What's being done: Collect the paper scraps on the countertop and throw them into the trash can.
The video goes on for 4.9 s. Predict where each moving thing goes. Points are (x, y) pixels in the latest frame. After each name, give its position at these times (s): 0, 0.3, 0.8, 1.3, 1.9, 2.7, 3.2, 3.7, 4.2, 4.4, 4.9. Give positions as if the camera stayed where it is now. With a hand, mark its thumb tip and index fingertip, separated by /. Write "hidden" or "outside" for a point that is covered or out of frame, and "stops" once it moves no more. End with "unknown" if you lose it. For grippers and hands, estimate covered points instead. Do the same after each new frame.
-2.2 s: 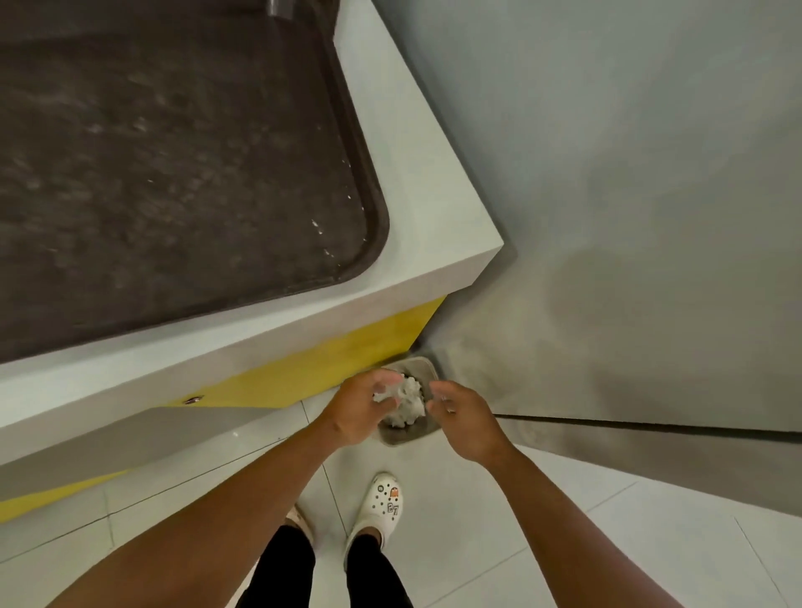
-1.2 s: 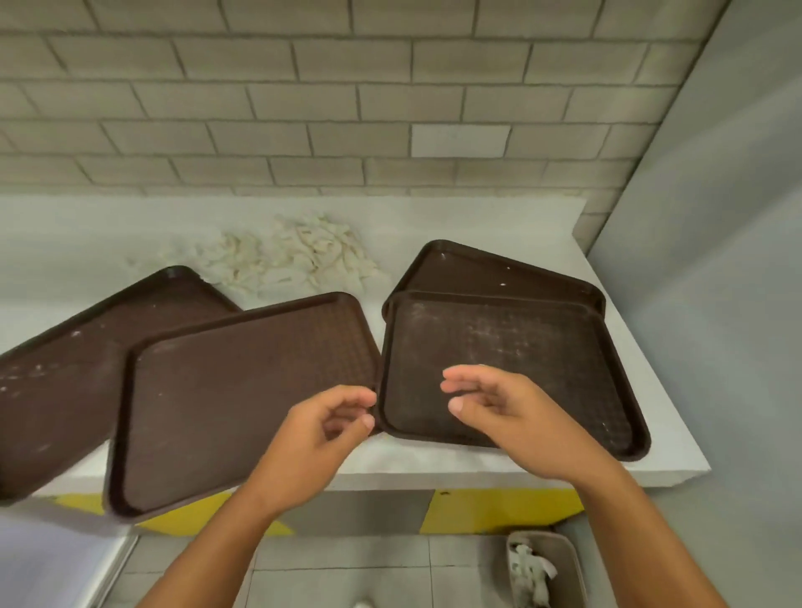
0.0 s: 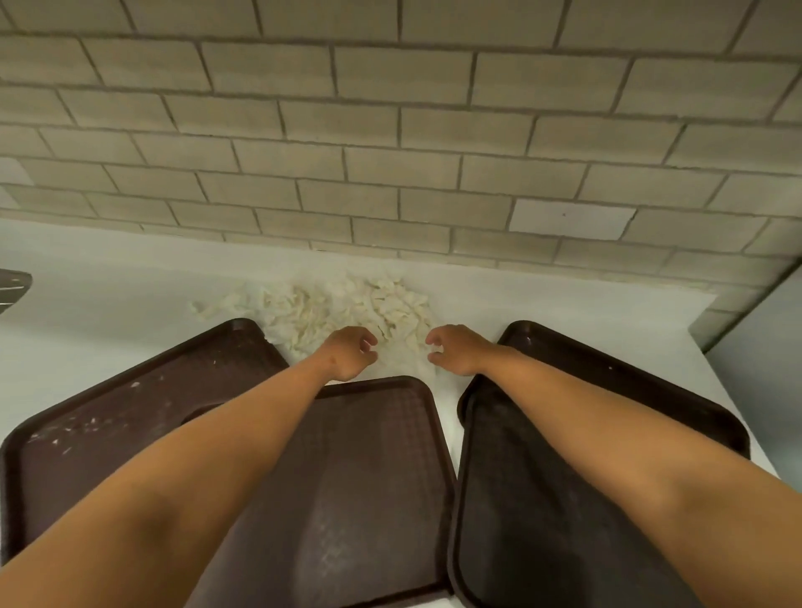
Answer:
twisted white paper strip: hidden hidden (379, 361) (386, 297) (377, 326) (352, 336) (409, 364) (465, 489) outside outside outside
long white paper strip: hidden hidden (439, 369) (457, 294) (443, 330) (445, 305) (508, 369) (576, 528) outside outside outside
left hand: (376, 352)/(375, 344) (375, 363)/(381, 347) (373, 359)/(375, 353) (384, 302)/(376, 301) (378, 328)/(371, 338) (355, 333)/(352, 339) (404, 371)/(406, 369) (453, 499)/(461, 497) outside outside outside
right hand: (430, 356)/(429, 341) (426, 371)/(423, 350) (443, 361)/(435, 362) (457, 295)/(452, 265) (441, 332)/(440, 324) (448, 295)/(439, 285) (505, 363)/(492, 356) (576, 525)/(571, 518) outside outside outside

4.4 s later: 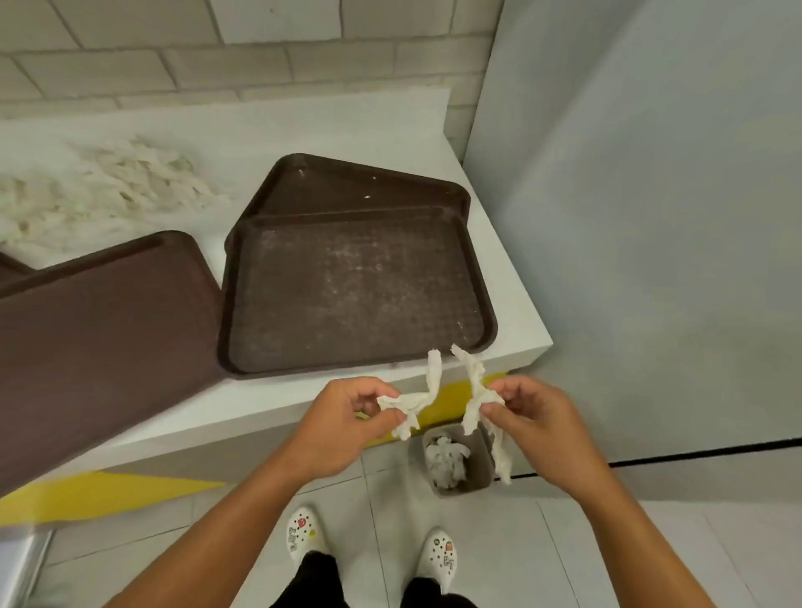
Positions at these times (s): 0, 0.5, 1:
twisted white paper strip: (414, 402) (476, 456) (466, 456)
long white paper strip: (482, 402) (508, 449) (480, 449)
left hand: (403, 416)/(402, 403) (471, 466)/(470, 465) (464, 457)/(457, 447)
right hand: (484, 409)/(484, 398) (511, 457)/(511, 449) (484, 449)/(484, 447)

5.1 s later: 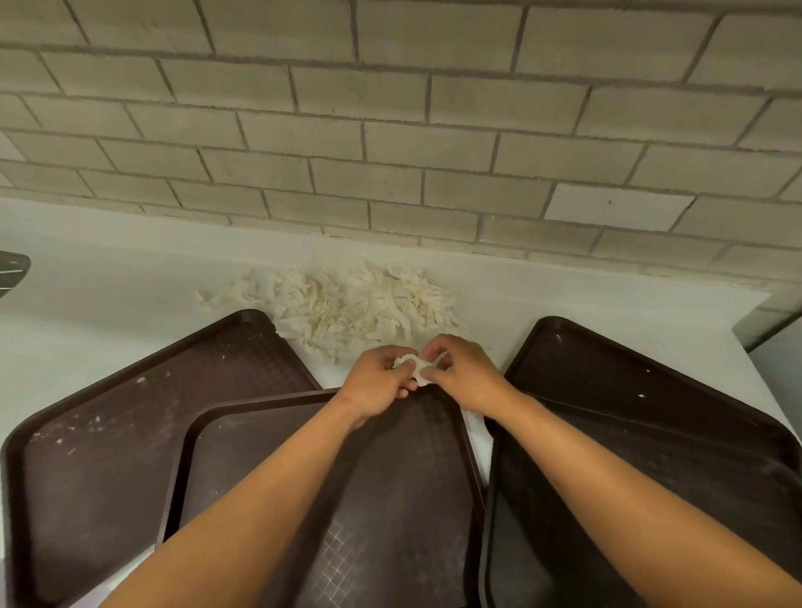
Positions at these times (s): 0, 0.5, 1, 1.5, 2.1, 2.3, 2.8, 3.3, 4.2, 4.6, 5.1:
bunch of white paper scraps: (417, 367) (397, 359) (406, 346) (410, 374) (361, 379) (360, 379) (378, 353) (395, 367) (377, 378) (377, 440) (388, 543)
wide torn white paper scrap: hidden hidden hidden hidden hidden (436, 339) (458, 316) (474, 342) (494, 360) (498, 441) (510, 580)
left hand: (412, 361)/(419, 359) (404, 350)/(402, 347) (407, 345)/(408, 340) (403, 352)/(406, 350) (363, 366)/(364, 382) (364, 365)/(360, 384) (382, 341)/(379, 357) (400, 354)/(388, 371) (384, 365)/(383, 377) (386, 428)/(394, 434) (394, 528)/(408, 526)
right hand: (423, 369)/(422, 359) (448, 347)/(447, 340) (438, 345)/(438, 337) (418, 358)/(413, 339) (428, 354)/(432, 345) (444, 347)/(439, 351) (460, 305)/(463, 308) (475, 348)/(471, 327) (494, 356)/(519, 378) (500, 443)/(499, 467) (509, 584)/outside

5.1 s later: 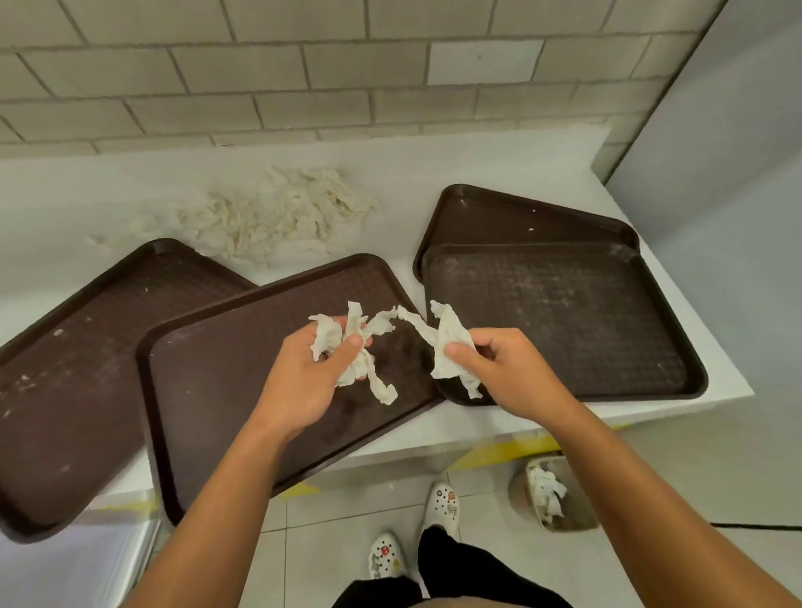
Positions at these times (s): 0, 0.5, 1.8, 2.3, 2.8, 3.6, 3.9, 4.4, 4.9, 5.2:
bunch of white paper scraps: (355, 345) (489, 412) (616, 490) (587, 493) (593, 486) hidden hidden hidden hidden hidden
wide torn white paper scrap: (451, 343) (594, 396) (627, 504) (599, 486) hidden hidden hidden hidden hidden hidden
left hand: (357, 334)/(368, 330) (492, 407)/(502, 413) (617, 493)/(619, 488) (595, 495)/(588, 491) (598, 492)/(584, 473) (626, 494)/(612, 458) (545, 458)/(533, 424) (353, 386)/(348, 354) (307, 278)/(307, 268) (293, 244)/(294, 241)
right hand: (451, 346)/(468, 376) (595, 401)/(605, 434) (630, 506)/(636, 519) (613, 491)/(622, 509) (625, 488)/(619, 481) (692, 484)/(664, 453) (632, 449)/(603, 419) (440, 344)/(419, 318) (367, 246)/(355, 239) (354, 212)/(352, 205)

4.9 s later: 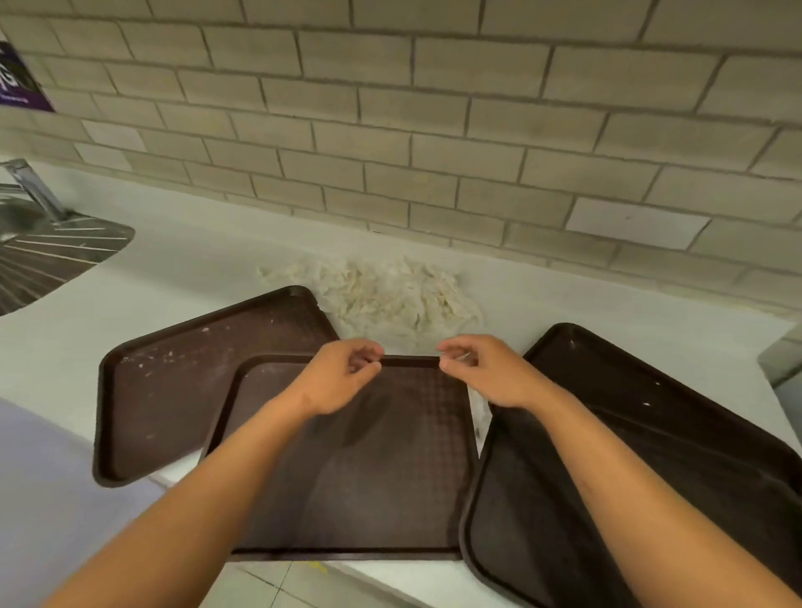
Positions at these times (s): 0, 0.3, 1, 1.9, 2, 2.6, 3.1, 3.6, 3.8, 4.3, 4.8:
crumpled white paper wad: hidden hidden hidden (393, 310) (381, 308) (371, 331) (402, 337) (439, 404) (452, 449) (528, 605) outside
small crumpled white paper scrap: hidden hidden hidden hidden (435, 293) (422, 314) (458, 307) (494, 402) (514, 450) outside outside
left hand: (378, 366)/(383, 356) (383, 330)/(387, 327) (401, 312)/(403, 311) (397, 307)/(400, 302) (383, 306)/(387, 299) (369, 329)/(373, 319) (400, 331)/(403, 323) (427, 400)/(434, 392) (441, 447)/(448, 437) (516, 605)/(520, 592) outside
right hand: (439, 358)/(433, 346) (448, 319)/(451, 311) (456, 308)/(451, 307) (431, 295)/(435, 286) (429, 300)/(429, 282) (431, 309)/(423, 308) (465, 306)/(461, 291) (501, 403)/(493, 393) (522, 453)/(523, 436) outside outside

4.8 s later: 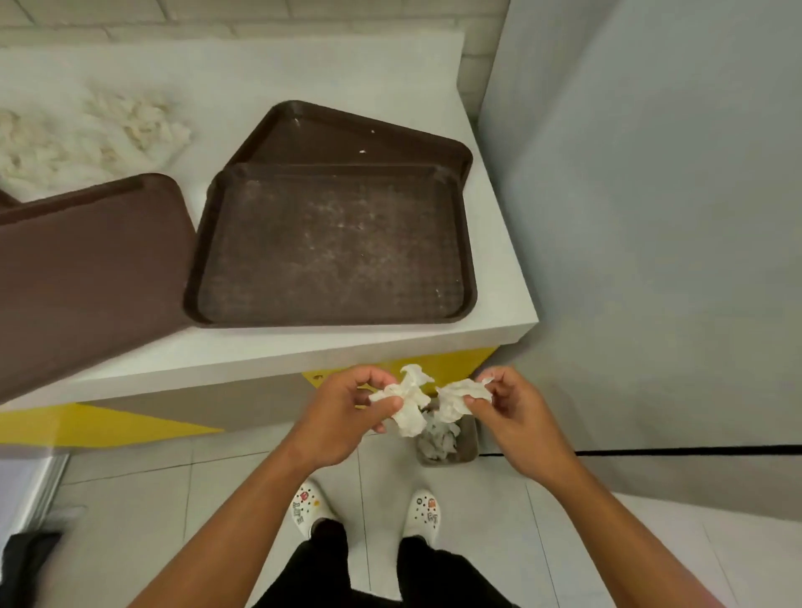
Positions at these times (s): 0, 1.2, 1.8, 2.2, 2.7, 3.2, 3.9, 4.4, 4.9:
crumpled white paper wad: (407, 400) (446, 416) hidden hidden hidden hidden hidden hidden hidden
thin white paper scrap: hidden hidden hidden hidden hidden hidden (147, 158) (82, 100) (51, 117)
left hand: (399, 403)/(398, 391) (451, 431)/(450, 421) (432, 419)/(440, 405) (342, 402)/(347, 382) (144, 234)/(152, 213) (59, 157)/(66, 148) (78, 152)/(88, 149) (59, 107)/(38, 66) (32, 110)/(29, 99)
right hand: (466, 400)/(473, 388) (471, 421)/(475, 418) (457, 412)/(454, 401) (431, 375)/(419, 347) (227, 203)/(217, 180) (122, 144)/(139, 134) (154, 158)/(150, 155) (87, 91)/(89, 83) (51, 88)/(63, 87)

